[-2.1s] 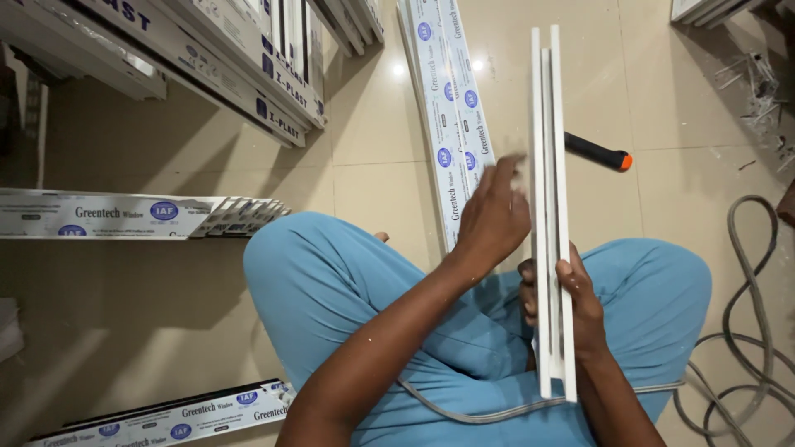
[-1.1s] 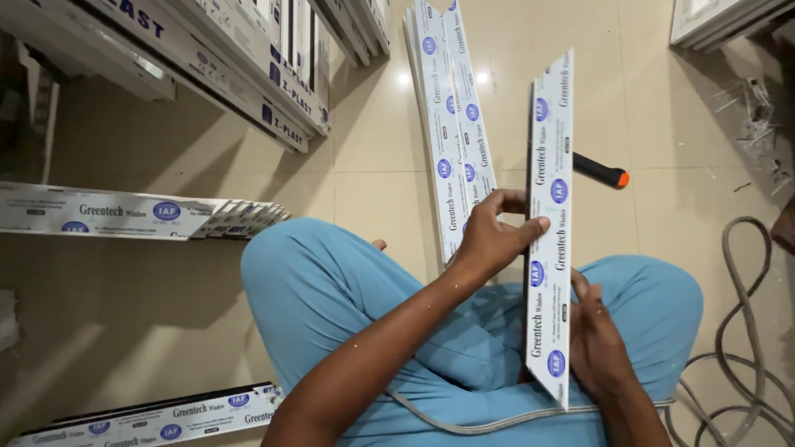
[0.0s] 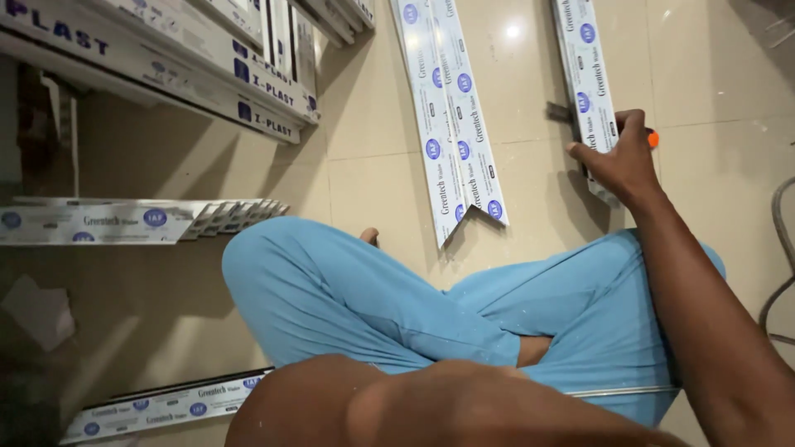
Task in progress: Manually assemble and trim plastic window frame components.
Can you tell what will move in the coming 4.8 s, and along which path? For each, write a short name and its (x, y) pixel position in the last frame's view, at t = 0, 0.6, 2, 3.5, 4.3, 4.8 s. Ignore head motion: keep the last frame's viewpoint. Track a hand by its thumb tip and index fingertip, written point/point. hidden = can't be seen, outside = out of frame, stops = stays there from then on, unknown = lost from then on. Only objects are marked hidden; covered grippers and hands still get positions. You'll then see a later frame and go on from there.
white mitred PVC window profile: (586, 81) (579, 65) (571, 92) stops
white mitred PVC window profile: (427, 99) (427, 99) (416, 126) (494, 172) stops
black utility knife with orange end: (617, 129) (631, 142) (650, 129) stops
long grey weather seal strip: (609, 392) (609, 392) (609, 392) outside outside (525, 446)
left hand: (529, 190)/(504, 128) (283, 223)/(270, 195) (453, 182)/(403, 155) (531, 208)/(534, 210) (532, 202)/(535, 204) (480, 193)/(527, 188)
right hand: (573, 148)/(616, 122) (566, 159)/(613, 130) (456, 354)/(451, 344) (550, 344)/(551, 330) (551, 361)/(559, 342) (550, 340)/(549, 331)

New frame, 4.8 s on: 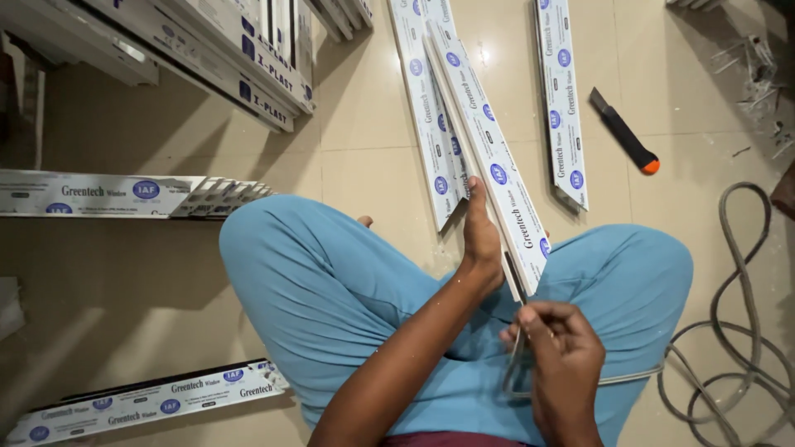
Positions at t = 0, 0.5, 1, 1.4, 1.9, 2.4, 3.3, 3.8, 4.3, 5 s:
white mitred PVC window profile: (489, 159) (488, 162) (487, 163) (497, 187) (495, 188) (496, 200) stops
long grey weather seal strip: (511, 379) (514, 380) (526, 371) (525, 385) (530, 359) (526, 369) (508, 366) stops
left hand: (472, 182)/(514, 181) (471, 182)/(512, 190) (473, 189)/(513, 195) (509, 264)/(510, 250) (484, 174)/(486, 179) (499, 217)/(491, 209) (482, 207)/(481, 219) (482, 210)/(481, 220) (482, 210)/(482, 222) (474, 200)/(467, 195)
right hand: (529, 315)/(528, 309) (520, 314)/(520, 309) (527, 298)/(522, 298) (525, 260)/(521, 248) (526, 265)/(518, 262) (530, 275)/(518, 272) (520, 284)/(515, 280) (521, 283)/(513, 281) (521, 285)/(514, 282) (517, 291)/(519, 278)

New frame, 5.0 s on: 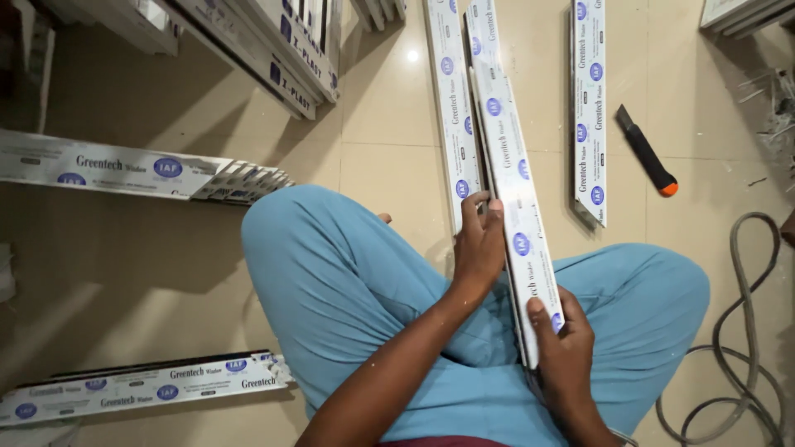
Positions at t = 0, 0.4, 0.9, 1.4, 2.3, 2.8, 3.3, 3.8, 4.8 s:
white mitred PVC window profile: (513, 209) (511, 165) (523, 114) (521, 133) (527, 136) (522, 140) (523, 138) (527, 126) (563, 180)
black utility knife with orange end: (646, 151) (646, 151) (664, 163) (592, 289) (568, 297) (594, 298) (592, 297) (619, 259) (588, 211)
long grey weather seal strip: (534, 385) (588, 334) stops
left hand: (498, 205)/(488, 198) (522, 167)/(504, 156) (533, 85)/(513, 67) (527, 92)/(525, 107) (536, 103)/(532, 111) (525, 97)/(527, 111) (531, 95)/(526, 111) (555, 97)/(536, 88) (556, 180)/(540, 173)
right hand: (534, 302)/(534, 289) (622, 196)/(644, 177) (666, 178)/(660, 176) (599, 314)/(588, 271) (573, 324)/(557, 286) (602, 314)/(580, 299) (601, 321)/(575, 302) (612, 281)/(590, 250) (583, 228)/(562, 214)

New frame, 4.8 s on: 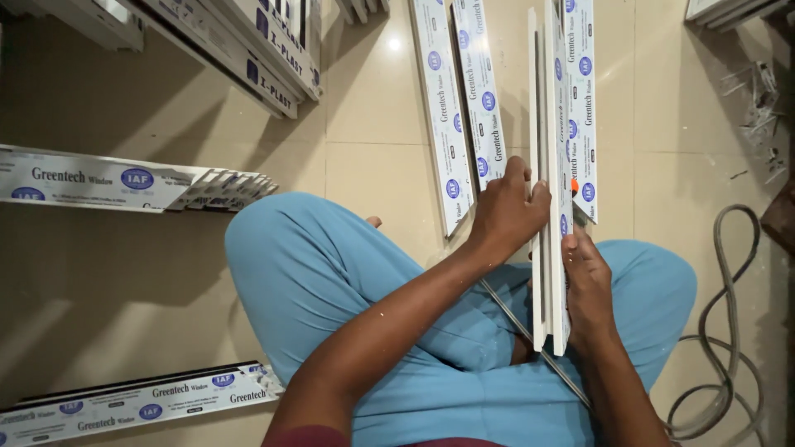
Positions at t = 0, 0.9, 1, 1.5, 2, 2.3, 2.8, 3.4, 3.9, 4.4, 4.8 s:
white mitred PVC window profile: (549, 184) (557, 101) (512, 130) (486, 136) (483, 137) (481, 136) (490, 139) (514, 145) (513, 146) (570, 176) (594, 176)
long grey weather seal strip: (547, 360) (476, 284) (487, 280) (536, 301) (535, 298) (534, 301) (531, 316) (528, 300) (530, 318) (535, 393) (525, 392)
left hand: (542, 184)/(525, 176) (570, 155)/(541, 119) (552, 138)/(529, 107) (507, 127)/(496, 117) (506, 125)/(493, 114) (501, 127)/(489, 109) (511, 132)/(492, 107) (540, 145)/(522, 125) (543, 141)/(525, 121) (584, 187)/(563, 149) (566, 289)/(572, 237)
right hand: (569, 235)/(548, 219) (474, 296)/(481, 275) (483, 287)/(484, 272) (549, 318)/(552, 302) (544, 314)/(546, 300) (534, 320)/(541, 311) (530, 335)/(534, 320) (531, 311)/(532, 309) (533, 330)/(531, 324) (610, 268)/(567, 253) (599, 255)/(577, 249)

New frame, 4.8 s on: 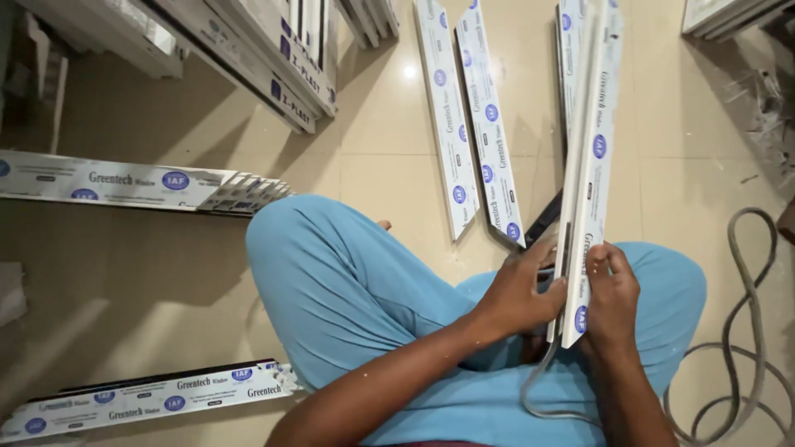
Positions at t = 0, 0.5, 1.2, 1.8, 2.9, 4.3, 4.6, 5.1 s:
white mitred PVC window profile: (589, 174) (607, 189) (596, 203) (571, 172) (493, 105) (497, 130) (500, 134) (506, 136)
black utility knife with orange end: (542, 225) hidden hidden hidden hidden (552, 281) (550, 286) (545, 292)
long grey weather seal strip: (532, 382) (556, 384) (551, 392) (535, 374) (551, 340) stops
left hand: (567, 282)/(571, 232) (588, 198)/(585, 178) (594, 132)/(583, 144) (556, 156)/(551, 165) (506, 100)/(476, 69) (498, 87)/(502, 76) (506, 94)/(505, 79) (514, 101)/(511, 89)
right hand: (599, 250)/(578, 247) (600, 272)/(598, 264) (598, 290)/(587, 284) (580, 258)/(561, 254) (564, 199)/(547, 204) (573, 308)/(554, 269) (571, 315)/(548, 267) (561, 319)/(545, 278)

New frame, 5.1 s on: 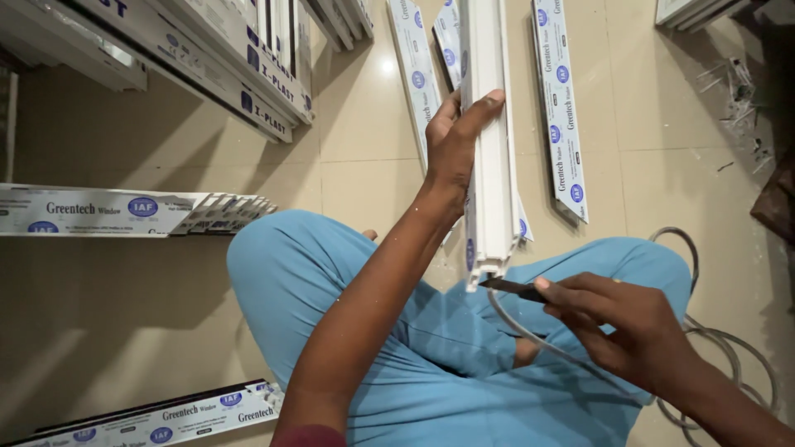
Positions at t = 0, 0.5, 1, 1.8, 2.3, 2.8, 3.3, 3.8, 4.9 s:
white mitred PVC window profile: (489, 134) (493, 135) (487, 138) (488, 135) (483, 125) (495, 138) (513, 129) (518, 155) (512, 165)
black utility knife with orange end: (537, 294) (543, 299) (539, 303) (553, 303) (566, 293) (542, 268) (488, 259) stops
left hand: (495, 98)/(492, 86) (499, 99)/(489, 85) (500, 101)/(495, 94) (496, 99)/(496, 93) (489, 86)/(475, 75) (507, 104)/(488, 87) (501, 141)/(493, 104) (513, 167)/(499, 147) (503, 178)/(490, 160)
right hand: (555, 319)/(536, 279) (561, 321)/(542, 280) (556, 325)/(542, 292) (575, 310)/(549, 299) (598, 312)/(566, 295) (564, 295)/(534, 261) (520, 195)/(514, 178) (529, 224)/(517, 213) (519, 235)/(514, 218)

